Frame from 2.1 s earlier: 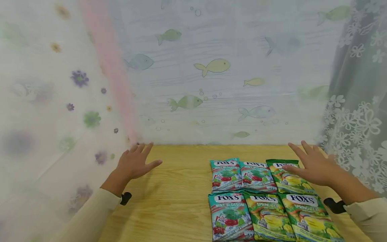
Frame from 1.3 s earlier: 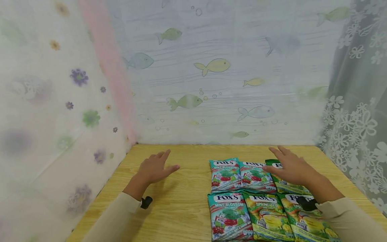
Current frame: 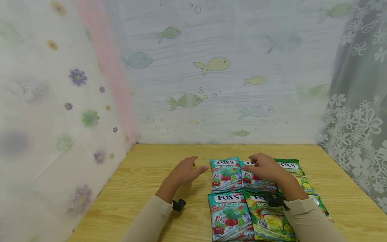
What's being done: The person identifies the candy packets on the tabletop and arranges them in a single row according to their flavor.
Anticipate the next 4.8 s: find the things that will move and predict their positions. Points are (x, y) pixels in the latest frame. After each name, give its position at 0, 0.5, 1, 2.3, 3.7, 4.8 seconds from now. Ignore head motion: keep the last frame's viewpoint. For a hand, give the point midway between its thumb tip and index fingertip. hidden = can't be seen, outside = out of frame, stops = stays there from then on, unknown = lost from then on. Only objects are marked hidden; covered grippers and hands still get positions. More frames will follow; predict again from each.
teal Fox's Mint Blossom candy packet: (226, 174) (226, 174) (228, 175) (227, 176) (223, 173) (209, 164)
left hand: (200, 162) (209, 166) (217, 173) (217, 174) (212, 170) (197, 161)
right hand: (242, 162) (238, 168) (236, 171) (233, 175) (229, 172) (216, 162)

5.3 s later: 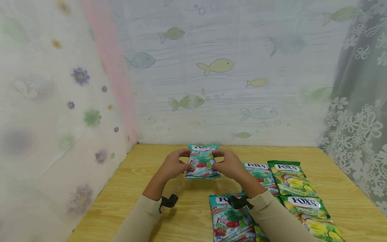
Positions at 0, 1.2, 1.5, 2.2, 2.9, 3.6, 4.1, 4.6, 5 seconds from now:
teal Fox's Mint Blossom candy packet: (203, 161) (181, 150) (174, 151) (164, 156) (162, 160) stops
left hand: (191, 158) (171, 148) (165, 148) (154, 152) (152, 159) (154, 165) (152, 162) stops
right hand: (209, 159) (188, 150) (182, 151) (170, 157) (165, 161) (164, 164) (162, 164) (162, 167) (161, 167)

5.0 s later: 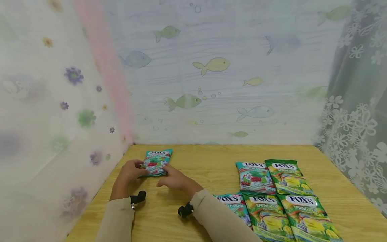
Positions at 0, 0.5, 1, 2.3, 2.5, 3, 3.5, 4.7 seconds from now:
left hand: (145, 168) (146, 162) (154, 156) (195, 161) (200, 163) (212, 164) (223, 166) (231, 173)
right hand: (157, 173) (156, 167) (169, 164) (212, 157) (220, 157) (237, 157) (249, 159) (255, 171)

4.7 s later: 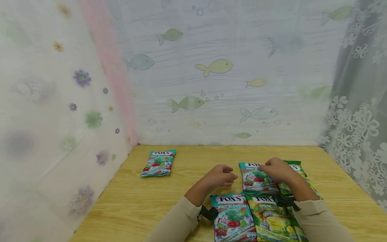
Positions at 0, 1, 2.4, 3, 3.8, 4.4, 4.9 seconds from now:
teal Fox's Mint Blossom candy packet: (258, 178) (249, 178) (248, 177) (247, 176) (244, 170) (236, 165) (230, 161)
left hand: (234, 173) (234, 175) (234, 173) (234, 170) (230, 166) (223, 161) (216, 157)
right hand: (257, 171) (254, 166) (254, 167) (253, 165) (251, 161) (245, 155) (238, 151)

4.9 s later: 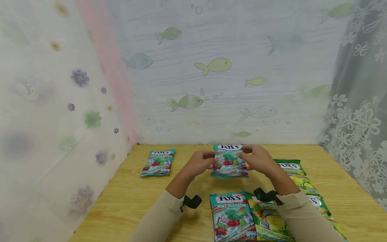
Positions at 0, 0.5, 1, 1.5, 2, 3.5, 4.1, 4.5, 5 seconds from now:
teal Fox's Mint Blossom candy packet: (229, 161) (222, 158) (213, 155) (204, 153) (196, 151) (185, 155) (184, 161) stops
left hand: (216, 156) (208, 153) (199, 149) (191, 148) (183, 148) (174, 152) (173, 158) (173, 160) (173, 161)
right hand: (238, 150) (231, 149) (223, 146) (214, 145) (206, 146) (195, 152) (194, 158) (194, 160) (195, 163)

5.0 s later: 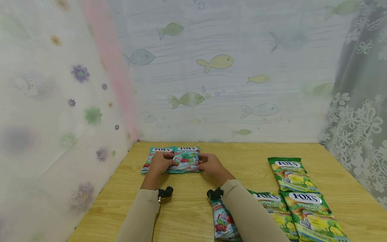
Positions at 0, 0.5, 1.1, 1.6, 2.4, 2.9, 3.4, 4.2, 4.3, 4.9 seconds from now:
teal Fox's Mint Blossom candy packet: (224, 220) (224, 220) (224, 220) (224, 220) (224, 220) (224, 220) (224, 220) (234, 221) stops
left hand: (174, 159) (174, 159) (174, 159) (174, 159) (180, 159) (190, 169) (208, 187) (213, 209) stops
right hand: (196, 160) (196, 161) (196, 161) (196, 160) (210, 160) (228, 172) (239, 185) (244, 210) (244, 211) (239, 210)

